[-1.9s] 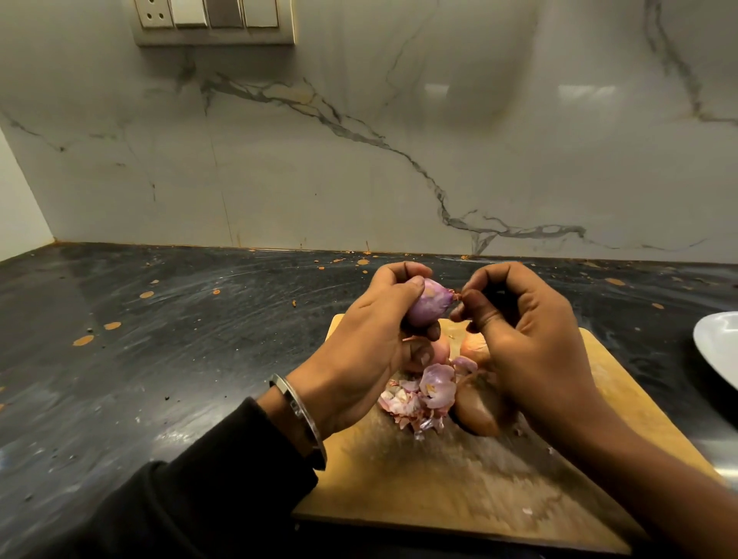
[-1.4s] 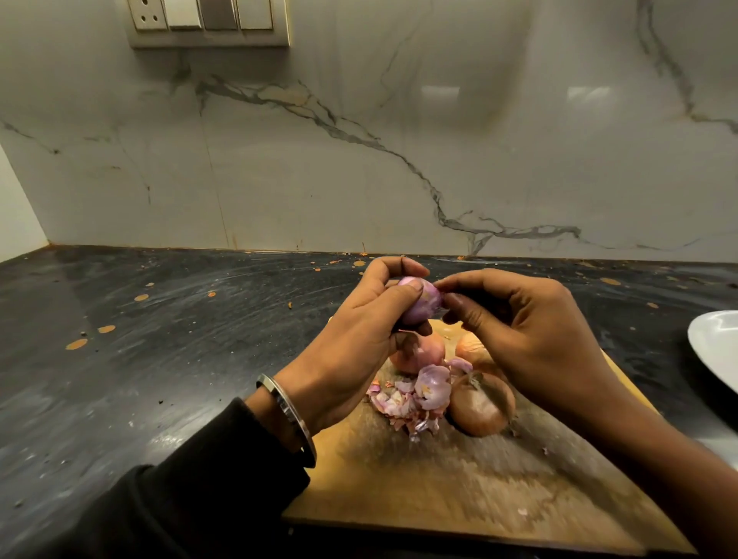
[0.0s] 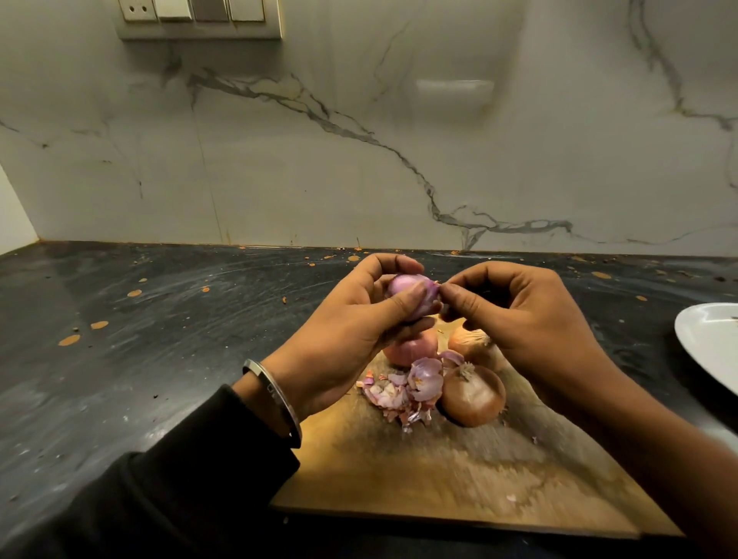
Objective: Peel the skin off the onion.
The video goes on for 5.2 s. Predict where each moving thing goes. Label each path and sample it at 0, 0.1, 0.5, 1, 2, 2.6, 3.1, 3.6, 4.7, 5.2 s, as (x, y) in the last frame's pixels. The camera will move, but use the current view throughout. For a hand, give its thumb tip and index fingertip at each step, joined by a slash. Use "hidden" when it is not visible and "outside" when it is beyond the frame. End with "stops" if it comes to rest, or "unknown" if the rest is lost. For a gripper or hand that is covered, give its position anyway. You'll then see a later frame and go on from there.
left hand: (421, 294)/(424, 270) (432, 313)/(429, 273) (444, 338)/(430, 282) (440, 337)/(439, 286) (439, 323)/(444, 281) (426, 331)/(433, 274) (428, 320)/(437, 255) (432, 325)/(445, 275) (421, 283)/(424, 268) (423, 288)/(419, 267)
right hand: (448, 293)/(442, 294) (449, 290)/(444, 290) (452, 291)/(443, 293) (451, 295)/(447, 298) (458, 284)/(449, 280) (450, 298)/(439, 290) (450, 296)/(444, 296) (449, 304)/(442, 306) (446, 288)/(452, 273) (451, 288)/(444, 251)

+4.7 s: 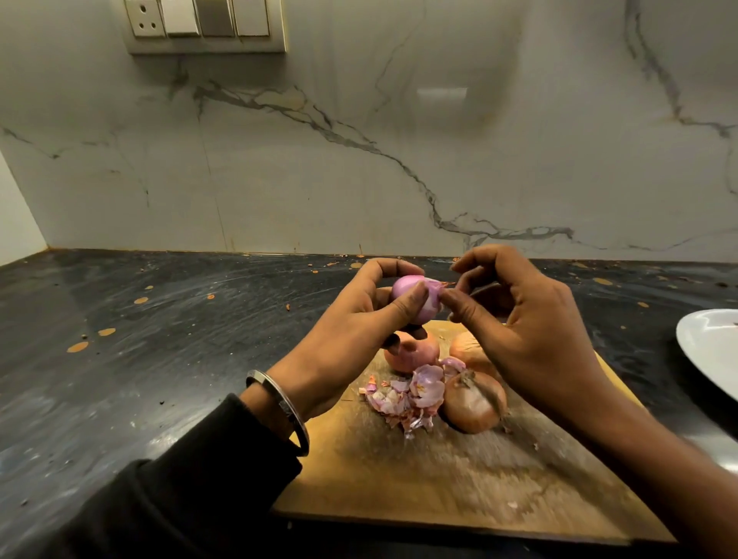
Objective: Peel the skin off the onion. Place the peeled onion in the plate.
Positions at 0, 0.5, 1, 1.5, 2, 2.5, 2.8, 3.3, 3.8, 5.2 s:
small purple onion: (417, 299) (417, 299) (469, 309) (442, 313) (438, 306) (468, 297) (601, 292) outside outside outside
left hand: (422, 291)/(425, 276) (424, 296)/(419, 275) (429, 294)/(433, 287) (451, 330)/(437, 292) (438, 326)/(427, 284) (434, 318)/(435, 276) (554, 315)/(549, 276) outside outside (440, 356)/(444, 348)
right hand: (446, 296)/(452, 281) (451, 296)/(444, 260) (486, 280)/(476, 287) (486, 263)/(476, 267) (444, 302)/(433, 266) (445, 321)/(446, 268) (557, 318)/(555, 269) outside outside (445, 425)/(440, 368)

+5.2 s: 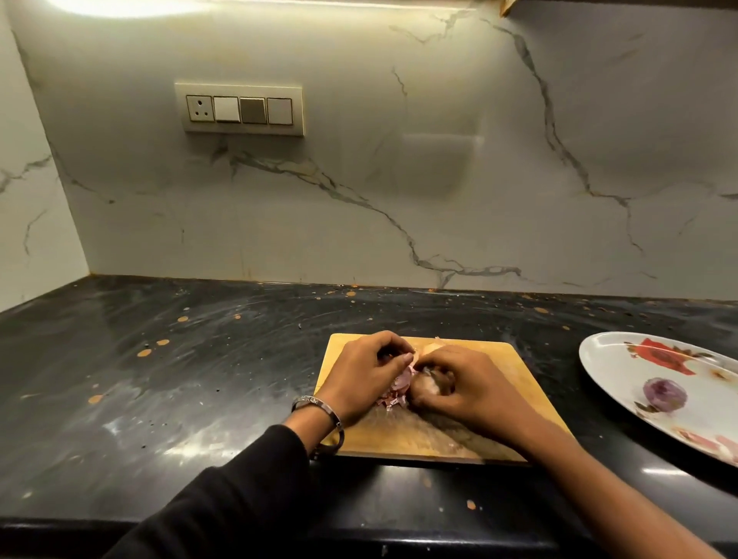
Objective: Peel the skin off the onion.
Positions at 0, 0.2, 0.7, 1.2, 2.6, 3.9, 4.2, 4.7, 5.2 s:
brown-skinned onion: (428, 390) (422, 358) (397, 345) (404, 345) (403, 332) (400, 342) (408, 347) stops
left hand: (409, 356)/(413, 351) (410, 336)/(412, 331) (397, 343)/(400, 320) (410, 350)/(409, 326) (398, 333)/(408, 311) (399, 337)/(408, 323) (408, 349)/(410, 327) (403, 343)/(411, 326) (401, 340)/(411, 324)
right hand: (411, 398)/(410, 364) (411, 369)/(411, 335) (406, 344)/(404, 328) (419, 332)/(417, 330) (434, 313)/(426, 316) (411, 332)/(408, 322) (427, 336)/(420, 332) (418, 335)/(416, 338) (417, 325)/(416, 333)

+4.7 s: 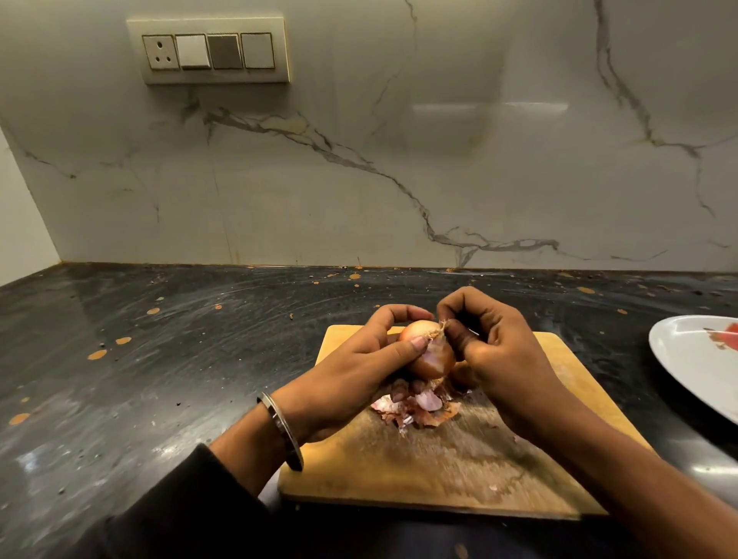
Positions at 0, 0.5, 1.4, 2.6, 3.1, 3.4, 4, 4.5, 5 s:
brown-skinned onion: (427, 349) (424, 347) (398, 327) (386, 323) (418, 351) (416, 340) (398, 319) (422, 326) (422, 333)
left hand: (421, 342)/(431, 316) (417, 337)/(432, 314) (394, 305)/(413, 300) (380, 287)/(402, 312) (415, 326)/(432, 333) (418, 328)/(434, 312) (390, 307)/(405, 291) (404, 323)/(408, 299) (399, 318)/(405, 308)
right hand: (441, 328)/(438, 333) (439, 315)/(439, 327) (431, 319)/(431, 308) (411, 347)/(419, 338) (441, 336)/(434, 332) (426, 323)/(423, 331) (439, 333)/(429, 331) (412, 349)/(428, 305) (409, 350)/(427, 314)

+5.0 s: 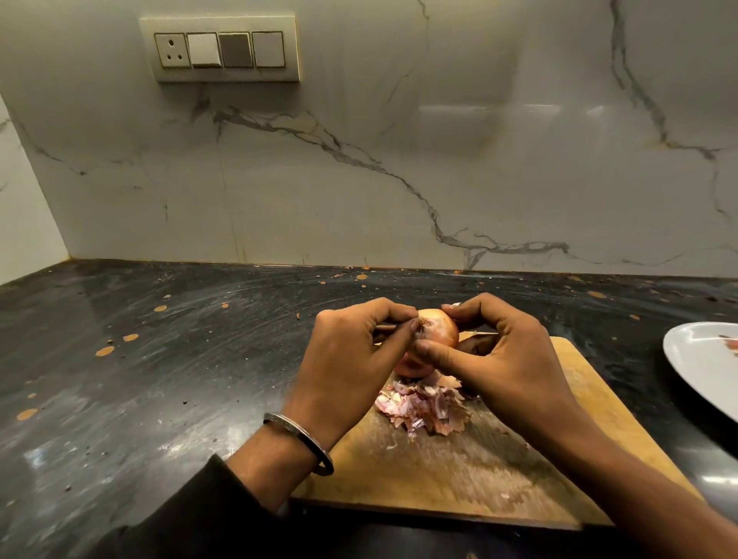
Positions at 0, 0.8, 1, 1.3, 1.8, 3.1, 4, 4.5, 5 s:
brown-skinned onion: (434, 335) (430, 332) (427, 328) (430, 312) (439, 316) (432, 333) (435, 343) (437, 342) (439, 357)
left hand: (409, 320)/(415, 310) (403, 318)/(407, 311) (399, 310)/(401, 308) (386, 308)/(392, 315) (404, 309)/(403, 313) (422, 323)/(422, 307) (423, 344)/(419, 328) (426, 341)/(414, 327) (426, 353)/(418, 344)
right hand: (420, 352)/(439, 317) (415, 358)/(440, 316) (419, 353)/(440, 310) (438, 337)/(448, 292) (446, 335)/(446, 290) (439, 327)/(423, 297) (457, 310)/(417, 317) (457, 311)/(416, 320) (453, 321)/(413, 336)

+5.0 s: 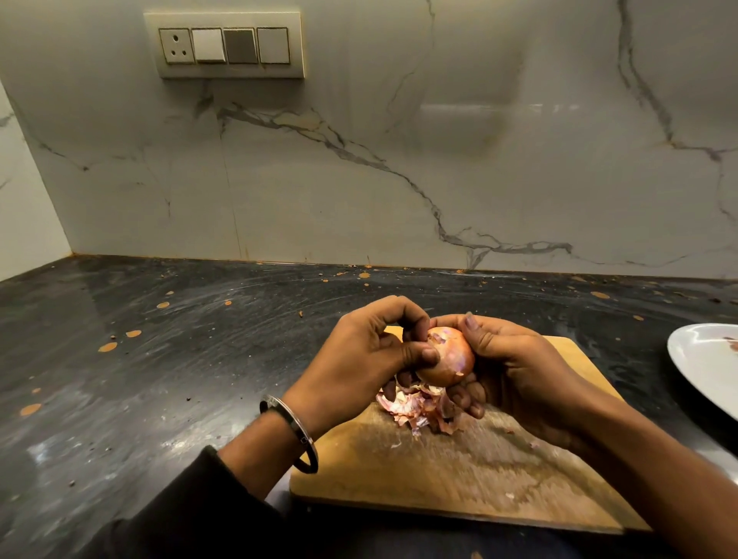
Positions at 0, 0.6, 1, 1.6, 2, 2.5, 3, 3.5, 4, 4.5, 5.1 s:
brown-skinned onion: (444, 356) (443, 336) (442, 322) (436, 331) (436, 331) (432, 332) (436, 320) (433, 323) (428, 325) (431, 316) (462, 295)
left hand: (431, 351)/(423, 342) (423, 331)/(417, 330) (416, 319)/(419, 308) (410, 321)/(416, 311) (409, 314)/(417, 304) (399, 309)/(407, 304) (393, 308)/(399, 296) (403, 317)/(411, 305) (397, 315)/(403, 305) (388, 316)/(407, 311) (437, 333)/(449, 352)
right hand: (458, 320)/(418, 335) (465, 310)/(425, 316) (450, 322)/(433, 296) (424, 366)/(427, 306) (402, 372)/(433, 309) (404, 370)/(426, 311) (430, 344)/(437, 292) (422, 356)/(434, 298) (419, 362)/(430, 304) (434, 338)/(431, 288) (492, 297)/(456, 285)

